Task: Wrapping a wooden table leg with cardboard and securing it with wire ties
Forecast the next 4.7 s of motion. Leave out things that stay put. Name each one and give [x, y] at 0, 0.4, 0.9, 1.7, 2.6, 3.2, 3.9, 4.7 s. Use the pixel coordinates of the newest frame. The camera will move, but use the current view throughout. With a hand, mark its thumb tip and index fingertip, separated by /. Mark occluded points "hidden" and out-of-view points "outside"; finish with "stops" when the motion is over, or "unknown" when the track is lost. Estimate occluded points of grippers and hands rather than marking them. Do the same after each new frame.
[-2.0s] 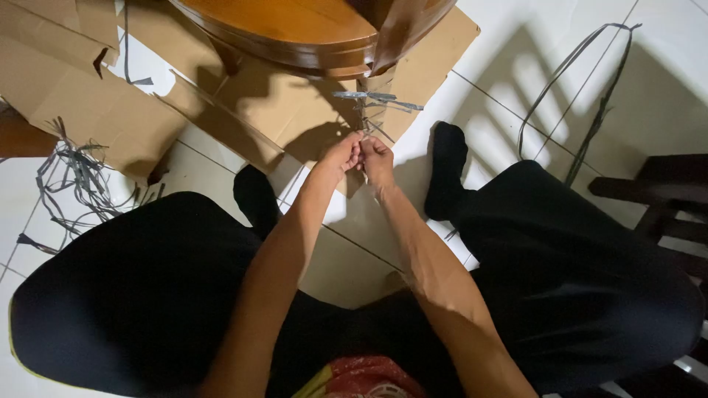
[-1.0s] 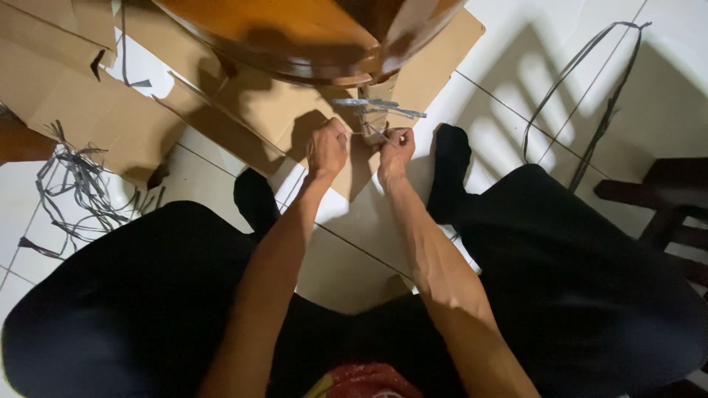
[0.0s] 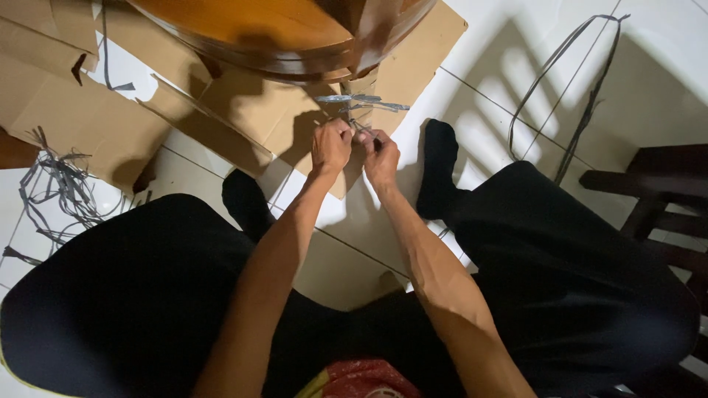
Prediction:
right hand: [364, 137]/[364, 138] [368, 140]/[366, 143] [355, 143]/[354, 147] [365, 134]/[362, 140] [363, 131]/[360, 135] [358, 137]/[358, 135] [367, 129]/[361, 133] [377, 128]/[375, 128]

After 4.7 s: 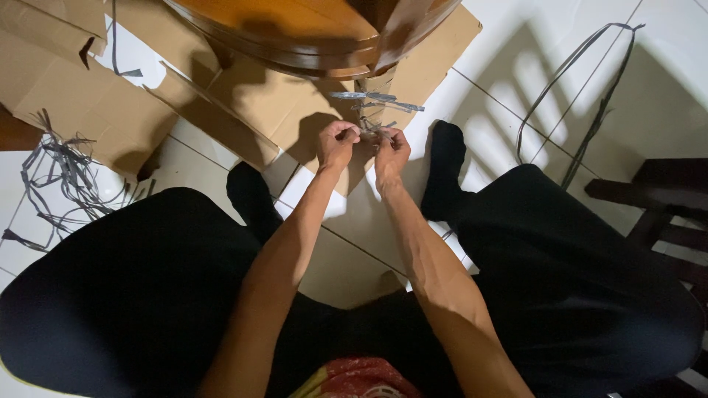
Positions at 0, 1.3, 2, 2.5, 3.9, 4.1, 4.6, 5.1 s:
grey wire tie: hidden hidden hidden hidden [244, 216] [247, 180] [392, 181] [406, 148]
left hand: [357, 129]/[356, 126] [350, 130]/[348, 129] [334, 166]/[334, 160] [345, 174]/[346, 168] [181, 196]/[176, 191] [248, 197]/[249, 185] [344, 141]/[328, 126] [356, 160]/[345, 151]
right hand: [383, 130]/[381, 131] [371, 173]/[368, 178] [361, 204]/[361, 200] [358, 218]/[355, 218] [248, 214]/[245, 217] [252, 197]/[262, 183] [395, 186]/[391, 186] [417, 155]/[410, 151]

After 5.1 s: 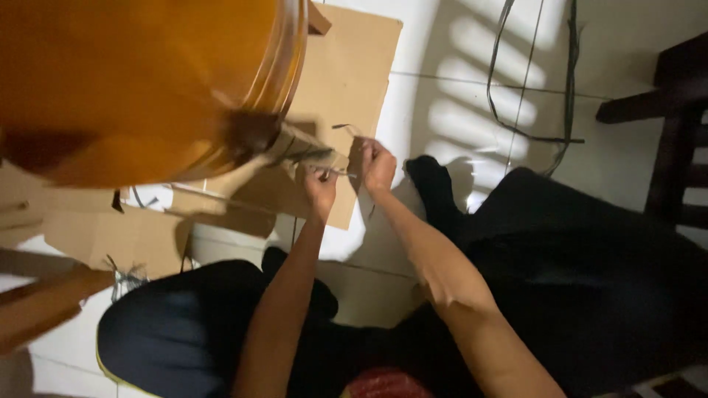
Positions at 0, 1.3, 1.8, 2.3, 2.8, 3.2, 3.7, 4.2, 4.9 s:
grey wire tie: [356, 144] [333, 173] [337, 182] [333, 174] [339, 171] [334, 171] [326, 174] [328, 169] [331, 160]
left hand: [335, 169]/[325, 165] [319, 170]/[318, 168] [343, 173]/[342, 171] [336, 175]/[332, 173] [332, 178]/[330, 178] [337, 190]/[336, 188] [337, 188]/[337, 188] [334, 177]/[330, 182] [321, 159]/[319, 171]
right hand: [367, 145]/[362, 144] [346, 169]/[342, 176] [330, 206]/[332, 203] [334, 176]/[333, 180] [339, 168]/[342, 166] [335, 169]/[335, 169] [327, 168]/[330, 169] [330, 176]/[325, 168] [332, 176]/[337, 168]

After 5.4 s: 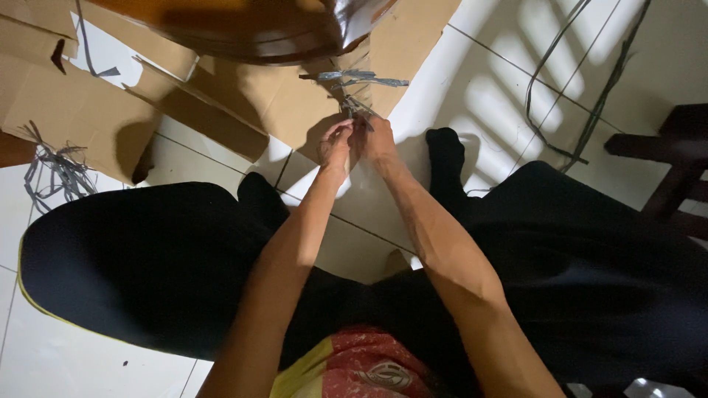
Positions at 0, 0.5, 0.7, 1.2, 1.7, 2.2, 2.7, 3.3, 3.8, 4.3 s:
grey wire tie: [356, 117] [358, 118] [353, 120] [358, 126] [362, 123] [366, 128] [364, 130] [364, 126] [369, 120] [372, 119]
left hand: [352, 125]/[350, 121] [350, 136]/[352, 133] [335, 130]/[339, 126] [333, 131]/[326, 119] [352, 127]/[348, 123] [359, 124]/[356, 121] [362, 125]/[357, 127] [359, 126]/[355, 123] [362, 124]/[360, 121] [355, 122]/[355, 119]
right hand: [356, 124]/[354, 131] [362, 131]/[359, 121] [375, 126]/[372, 113] [378, 135]/[376, 124] [382, 143]/[380, 125] [361, 137]/[359, 136] [366, 136]/[365, 135] [363, 128]/[367, 124] [366, 122]/[366, 124] [375, 118]/[375, 123]

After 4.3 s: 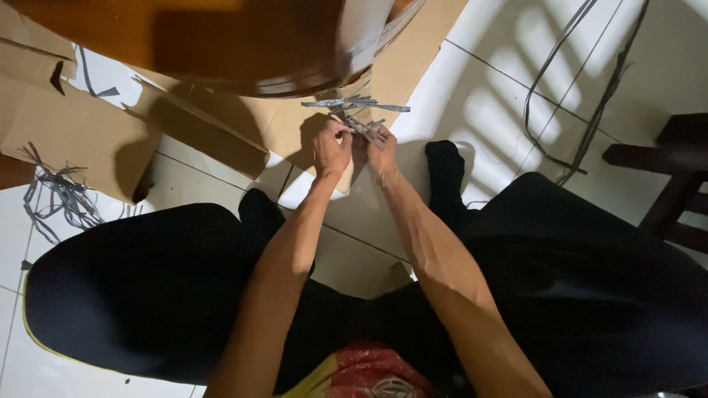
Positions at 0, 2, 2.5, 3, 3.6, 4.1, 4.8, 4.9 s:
round wooden table: [227, 42] outside outside outside outside outside outside outside
grey wire tie: [365, 129] [483, 23] stops
folded cardboard strip: [202, 129] [202, 129] [202, 129] [202, 129] [202, 129] [202, 129] [229, 161] [226, 161]
right hand: [368, 128]/[368, 133] outside unknown

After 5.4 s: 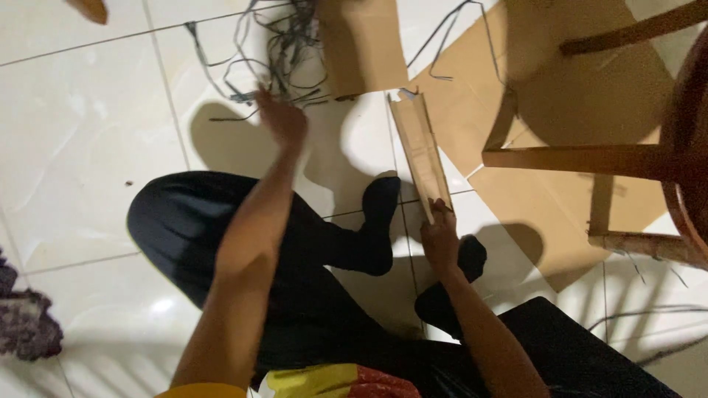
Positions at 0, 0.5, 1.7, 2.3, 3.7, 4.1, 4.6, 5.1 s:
folded cardboard strip: [423, 157] [416, 164] [553, 303] [560, 200] [590, 226] [618, 240] [613, 242] [602, 239]
short grey wire tie: [236, 117] [265, 144] [529, 353] [541, 248] [566, 286] [562, 292] [567, 290] [560, 259]
left hand: [289, 109]/[274, 94] [272, 120]/[270, 116] [518, 253]/[512, 250] [521, 172]/[526, 151] [570, 220]/[580, 193] [599, 238]/[605, 209] [588, 232]/[591, 206] [590, 248]/[584, 211]
right hand: [430, 224]/[429, 206] [431, 224]/[427, 222] [552, 315]/[575, 285] [562, 210]/[579, 212] [564, 223]/[574, 215] [587, 239]/[599, 226] [586, 239]/[597, 231] [573, 241]/[582, 233]

